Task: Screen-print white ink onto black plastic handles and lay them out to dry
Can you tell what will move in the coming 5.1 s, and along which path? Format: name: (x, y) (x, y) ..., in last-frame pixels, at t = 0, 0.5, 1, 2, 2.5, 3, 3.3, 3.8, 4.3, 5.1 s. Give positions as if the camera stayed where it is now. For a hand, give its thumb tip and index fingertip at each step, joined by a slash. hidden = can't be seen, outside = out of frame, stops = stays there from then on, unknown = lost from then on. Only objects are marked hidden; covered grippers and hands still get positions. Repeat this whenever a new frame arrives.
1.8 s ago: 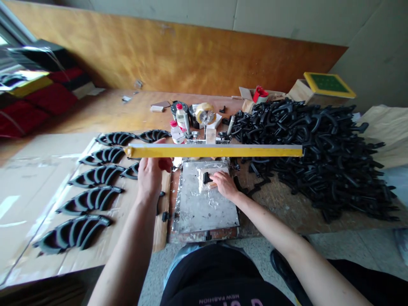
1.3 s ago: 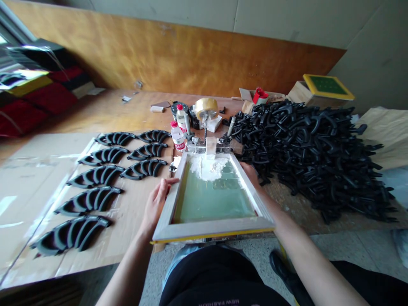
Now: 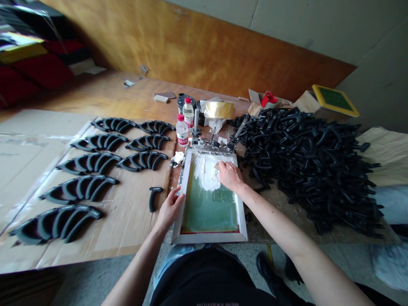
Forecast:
screen printing frame with green mesh: (210, 196) (210, 196) (210, 196) (209, 157) (209, 157) (209, 157) (209, 157) (216, 192) (211, 194) (214, 197)
small wooden squeegee: (218, 172) (212, 171) (216, 179) (227, 141) (227, 141) (227, 141) (227, 141) (227, 141) (214, 170) (221, 150)
black plastic handle: hidden hidden hidden (207, 180) hidden hidden hidden (145, 200) stops
black plastic handle: hidden hidden hidden (254, 202) (255, 205) (221, 180) (216, 181) hidden hidden hidden
left hand: (184, 194)/(181, 188) (183, 195)/(181, 188) (184, 194)/(181, 189) (203, 189)/(206, 191) unknown
right hand: (222, 172)/(219, 169) (217, 174)/(211, 174) (217, 180)/(212, 182) (207, 190)/(209, 188) (259, 202)/(252, 200) (221, 184)/(219, 185) (215, 183)/(209, 179) (242, 167)/(240, 161) (214, 172)/(212, 172) (219, 153)/(218, 139)

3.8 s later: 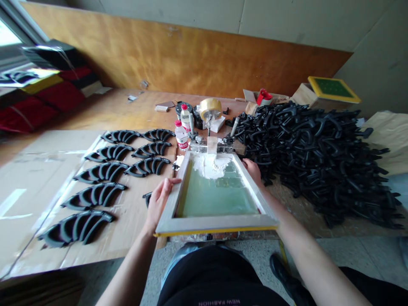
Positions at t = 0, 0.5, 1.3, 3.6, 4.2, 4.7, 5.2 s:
screen printing frame with green mesh: (215, 190) (212, 193) (213, 195) (215, 193) (212, 194) (212, 193) (218, 159)
small wooden squeegee: (212, 145) (207, 167) (212, 148) (212, 148) (214, 178) (215, 175) (215, 141)
left hand: (171, 179)/(180, 182) (185, 197)/(182, 190) (180, 189)/(180, 184) (177, 184)/(182, 181) (185, 194)/(183, 188) (186, 193)/(182, 187) unknown
right hand: (239, 164)/(237, 159) (212, 171)/(210, 171) (215, 152)/(213, 140) unknown

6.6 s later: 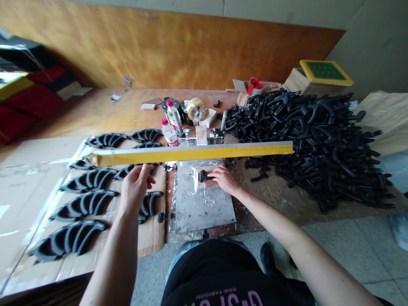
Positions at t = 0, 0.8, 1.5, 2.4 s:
screen printing frame with green mesh: (194, 153) (208, 189) (207, 191) (208, 163)
small wooden squeegee: (201, 135) (201, 135) (204, 175) (199, 137)
left hand: (148, 167)/(154, 171) (159, 180)/(170, 179) (178, 193)/(176, 187) (146, 155)/(161, 152)
right hand: (212, 180)/(207, 177) (231, 159)/(229, 156) (210, 178)/(208, 180) (230, 148)/(230, 146)

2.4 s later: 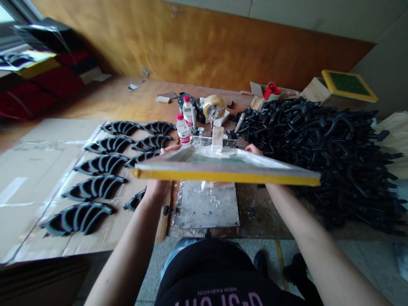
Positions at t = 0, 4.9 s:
left hand: (167, 149)/(179, 148) (298, 179)/(297, 171)

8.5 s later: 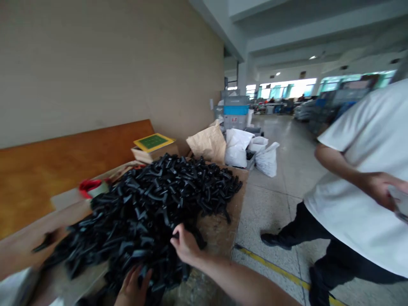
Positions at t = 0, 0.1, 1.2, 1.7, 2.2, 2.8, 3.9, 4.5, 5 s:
black plastic handle: (175, 236) (179, 233) outside outside outside outside hidden hidden hidden
right hand: (176, 242)/(175, 232) (178, 240)/(180, 231) outside outside outside outside outside outside outside

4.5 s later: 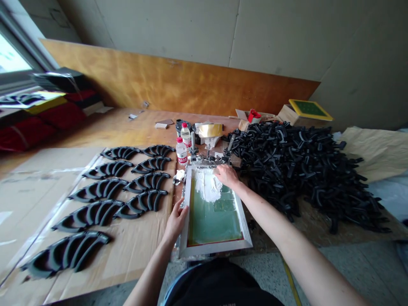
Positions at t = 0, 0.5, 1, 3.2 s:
screen printing frame with green mesh: (214, 207) (215, 207) (227, 209) (234, 199)
small wooden squeegee: (217, 173) (216, 190) (215, 164) (217, 160)
left hand: (188, 206)/(184, 199) (188, 205)/(185, 201) (186, 200)/(183, 194) (182, 190)/(186, 191)
right hand: (216, 174)/(217, 173) (215, 192)/(215, 194) (214, 169)/(212, 157) unknown

